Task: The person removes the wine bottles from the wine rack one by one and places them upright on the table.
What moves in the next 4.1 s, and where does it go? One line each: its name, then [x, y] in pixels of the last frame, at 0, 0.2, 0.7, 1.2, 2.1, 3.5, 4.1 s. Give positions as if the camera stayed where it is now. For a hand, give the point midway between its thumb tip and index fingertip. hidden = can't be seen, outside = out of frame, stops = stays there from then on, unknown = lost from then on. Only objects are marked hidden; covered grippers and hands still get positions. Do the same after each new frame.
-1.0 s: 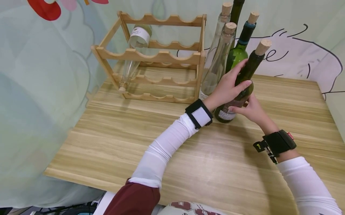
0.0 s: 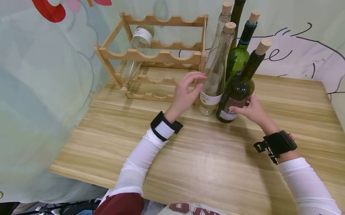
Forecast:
left hand: [198, 82] [178, 78] [151, 77] [126, 80] [125, 80] [124, 81] unknown
right hand: [226, 98] [226, 98] [227, 97] [227, 97] [228, 97] [176, 66] unknown

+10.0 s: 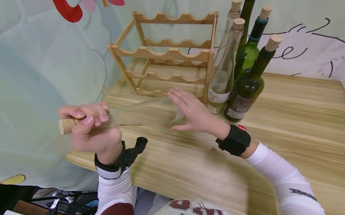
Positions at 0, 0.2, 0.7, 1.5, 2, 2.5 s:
clear glass wine bottle with white label and cork: [144, 113] [154, 117] [177, 120] [209, 111] [217, 106] hidden
left hand: [82, 116] [95, 115] [150, 98] [217, 81] [232, 71] unknown
right hand: [164, 111] [165, 117] [184, 126] [201, 124] [205, 119] unknown

